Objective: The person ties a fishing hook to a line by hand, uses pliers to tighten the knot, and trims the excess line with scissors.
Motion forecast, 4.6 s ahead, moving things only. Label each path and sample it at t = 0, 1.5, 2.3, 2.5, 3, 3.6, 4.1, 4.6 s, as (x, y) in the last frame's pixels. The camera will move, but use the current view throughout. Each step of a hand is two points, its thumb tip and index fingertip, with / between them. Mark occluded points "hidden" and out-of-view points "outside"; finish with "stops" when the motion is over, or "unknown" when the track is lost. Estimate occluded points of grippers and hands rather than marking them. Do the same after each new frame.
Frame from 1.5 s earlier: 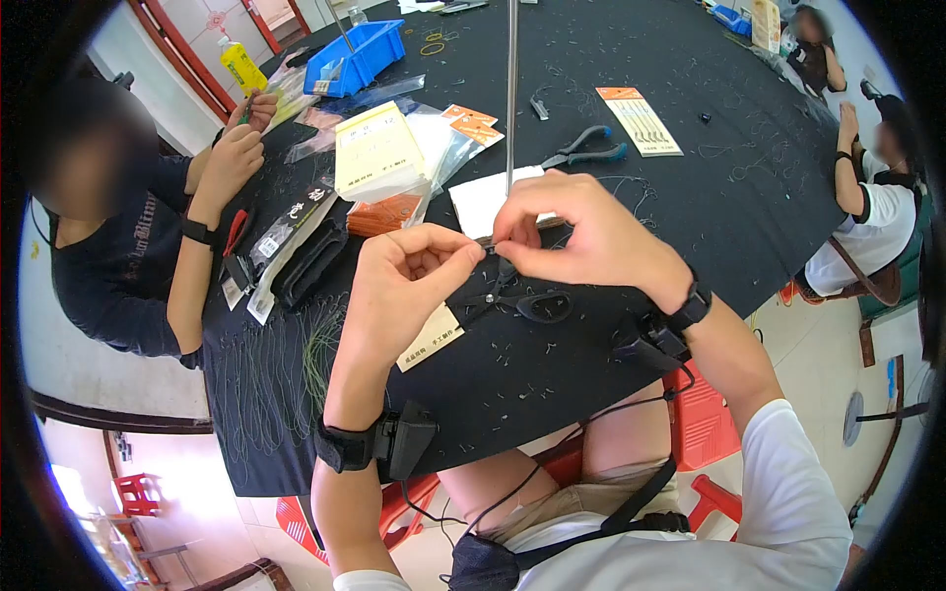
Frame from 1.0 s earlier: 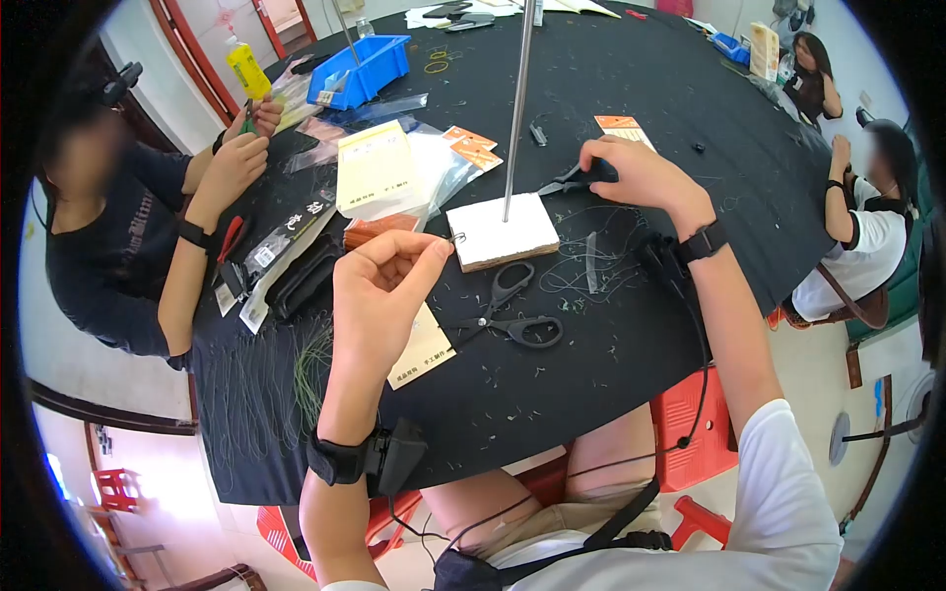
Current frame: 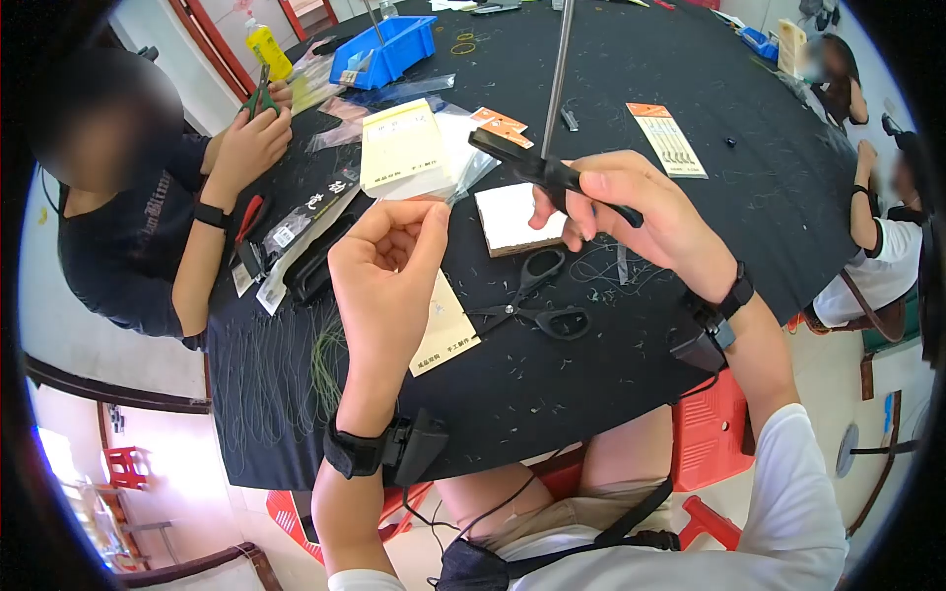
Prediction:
black and teal pliers: (553, 176) (550, 212) (545, 220) (544, 224) (548, 228) (548, 230) (551, 229) (561, 220)
fishing hook with line: (451, 202) (468, 215) (464, 212) (467, 214) (475, 216) (477, 219) (477, 224) (453, 220)
left hand: (439, 213)/(442, 212) (457, 225)/(455, 227) (455, 219)/(455, 216) (455, 221)/(455, 215) (458, 224)/(459, 218) (457, 230)/(455, 225) (455, 238)/(450, 234) (430, 230)/(426, 227)
right hand: (589, 189)/(588, 243) (564, 243)/(577, 227) (558, 253)/(577, 242) (564, 254)/(584, 250) (568, 259)/(582, 252) (569, 258)/(589, 252) (573, 252)/(591, 245) (589, 243)/(609, 232)

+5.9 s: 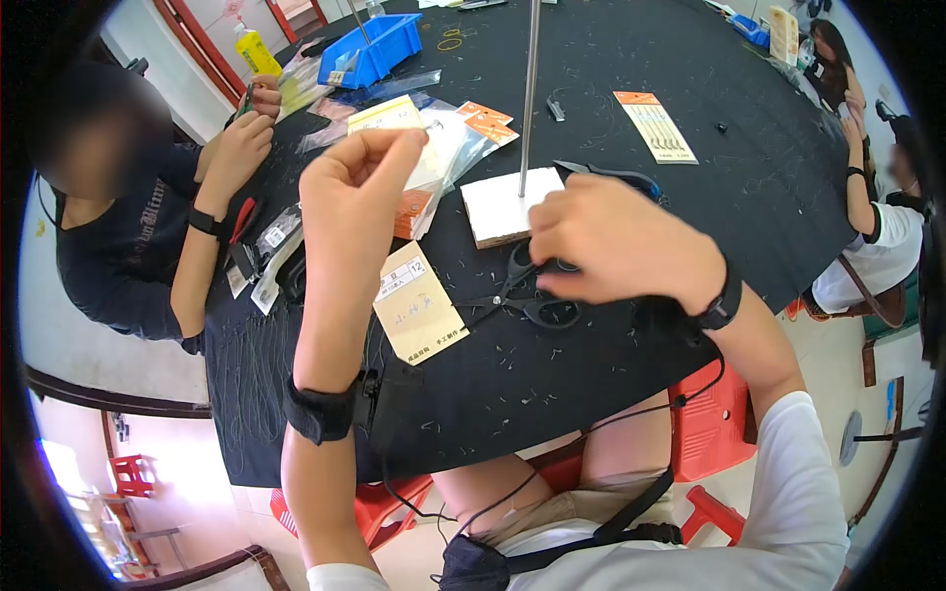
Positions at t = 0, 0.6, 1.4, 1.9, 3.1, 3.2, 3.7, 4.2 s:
black scissors: (514, 300) (512, 295) (504, 262) (527, 161) (512, 198) (508, 202) (504, 217) (501, 218)
fishing hook with line: (432, 129) (447, 173) (424, 182) stops
left hand: (417, 144)/(419, 151) (429, 177)/(429, 183) (408, 187)/(413, 189) (413, 190)/(417, 189) stops
right hand: (559, 272)/(569, 250) (553, 303)/(556, 268) (550, 270)/(539, 207) (552, 222)/(562, 153) (538, 247)/(548, 195) (537, 247)/(550, 193) (532, 257)/(541, 210) (535, 253)/(545, 212)

